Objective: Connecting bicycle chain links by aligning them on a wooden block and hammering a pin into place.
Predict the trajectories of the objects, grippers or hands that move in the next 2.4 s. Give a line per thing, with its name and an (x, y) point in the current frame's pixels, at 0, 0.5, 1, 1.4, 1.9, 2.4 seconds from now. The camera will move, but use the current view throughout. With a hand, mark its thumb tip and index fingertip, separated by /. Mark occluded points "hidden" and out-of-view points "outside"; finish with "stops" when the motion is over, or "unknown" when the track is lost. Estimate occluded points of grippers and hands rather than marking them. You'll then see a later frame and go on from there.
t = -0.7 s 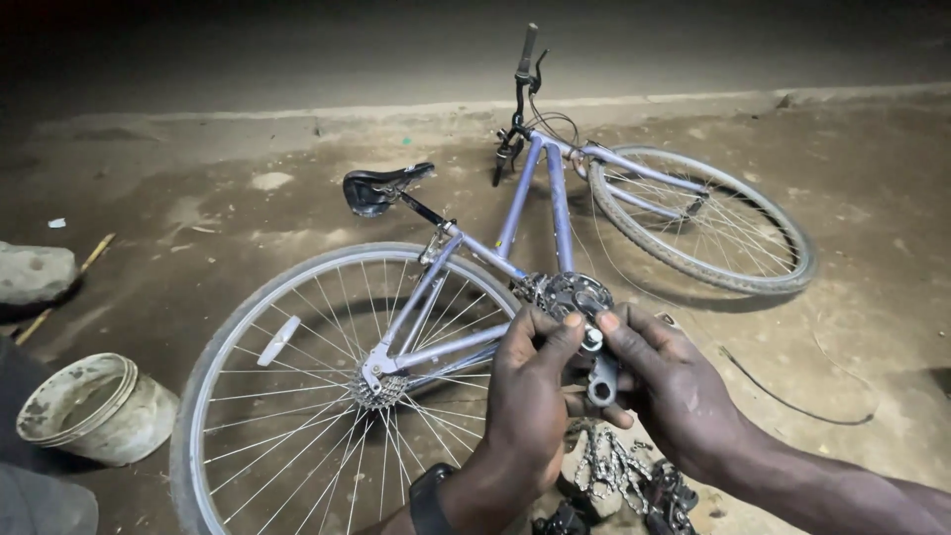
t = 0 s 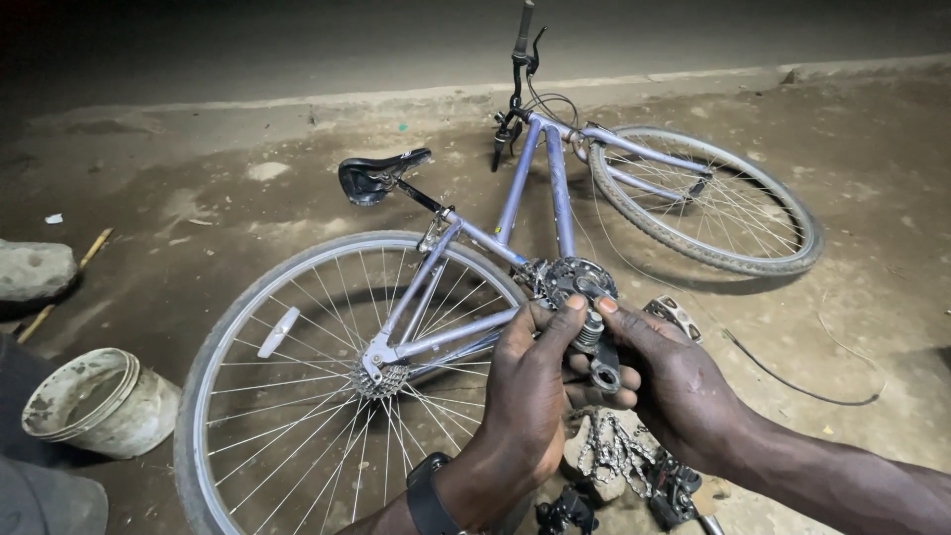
small metal derailleur bracket with bolt and spring: (599, 352) (595, 360) (583, 347) (591, 382) (578, 378) (607, 382)
left hand: (574, 304)/(582, 315) (570, 312)/(572, 324) (559, 308)/(559, 322) (565, 362)/(564, 354) (548, 362)/(546, 359) (535, 431)/(532, 431)
right hand: (612, 306)/(594, 335) (610, 317)/(594, 338) (584, 300)/(581, 320) (607, 333)/(592, 347) (584, 372)/(574, 356) (613, 381)/(612, 377)

